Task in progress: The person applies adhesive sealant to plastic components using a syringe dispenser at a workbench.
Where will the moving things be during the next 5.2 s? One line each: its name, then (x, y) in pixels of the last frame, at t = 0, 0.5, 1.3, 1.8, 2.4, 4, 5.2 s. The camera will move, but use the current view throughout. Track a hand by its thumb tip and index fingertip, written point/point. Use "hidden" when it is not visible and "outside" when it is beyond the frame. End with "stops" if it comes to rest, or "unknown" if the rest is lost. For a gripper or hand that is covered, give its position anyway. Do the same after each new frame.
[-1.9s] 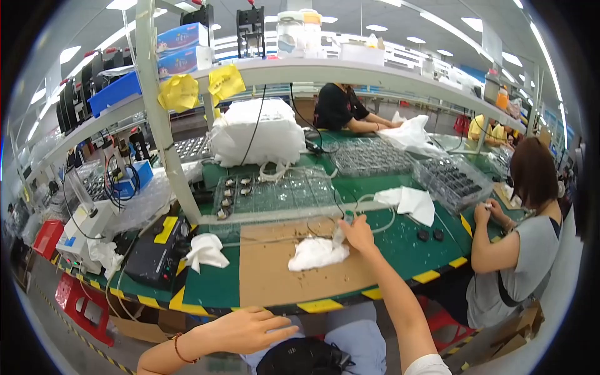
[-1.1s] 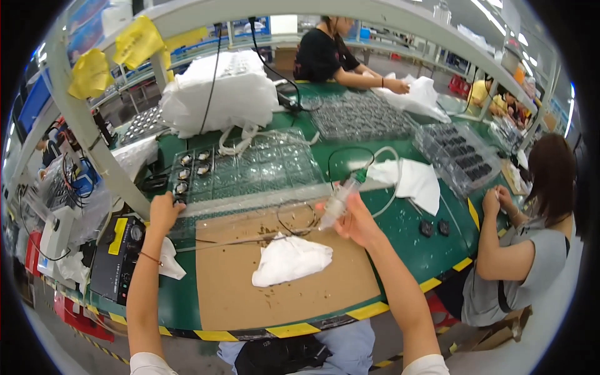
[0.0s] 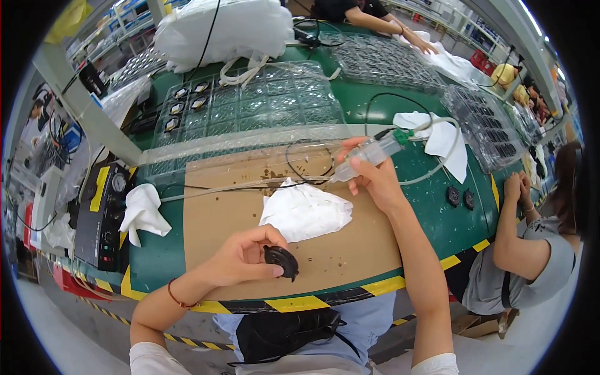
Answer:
clear syringe dispenser with green cap: (367, 157) (363, 213) (341, 236) (332, 241) (329, 243) (332, 238) (334, 238)
left hand: (281, 274)/(284, 254) (289, 277)/(289, 259) (288, 281)/(293, 267) stops
right hand: (353, 160)/(347, 147) (358, 229)/(352, 191) (334, 249)/(332, 213) (322, 263)/(323, 224) (317, 273)/(318, 229) (317, 256)/(320, 220) (322, 250)/(326, 217)

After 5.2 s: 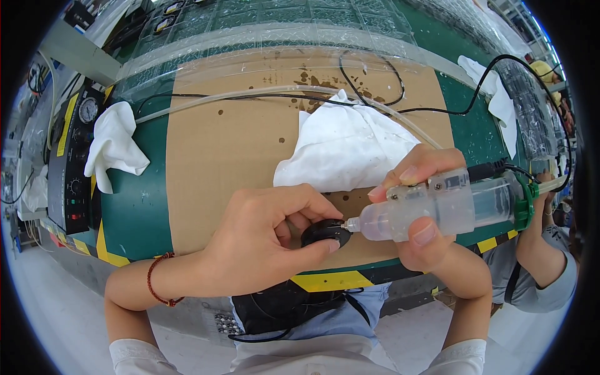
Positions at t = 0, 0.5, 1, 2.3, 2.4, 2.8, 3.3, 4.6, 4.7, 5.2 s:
left hand: (330, 248)/(329, 220) (331, 243)/(327, 221) (330, 244)/(327, 222) (329, 245)/(325, 222) (330, 248)/(327, 222) (331, 247)/(341, 216) (332, 246)/(344, 219) (328, 249)/(332, 218) stops

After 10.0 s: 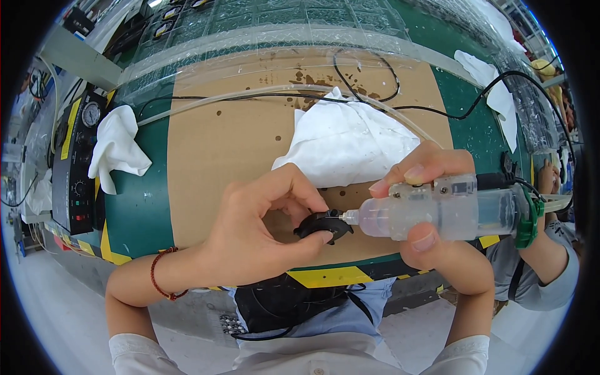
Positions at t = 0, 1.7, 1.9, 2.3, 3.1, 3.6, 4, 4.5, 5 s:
left hand: (322, 235)/(313, 212) (326, 239)/(336, 213) (326, 241)/(332, 211) (327, 243)/(332, 213) (328, 241)/(339, 212) (328, 242)/(333, 211) (328, 242)/(328, 213) (327, 240)/(339, 206) (323, 247)/(332, 209)

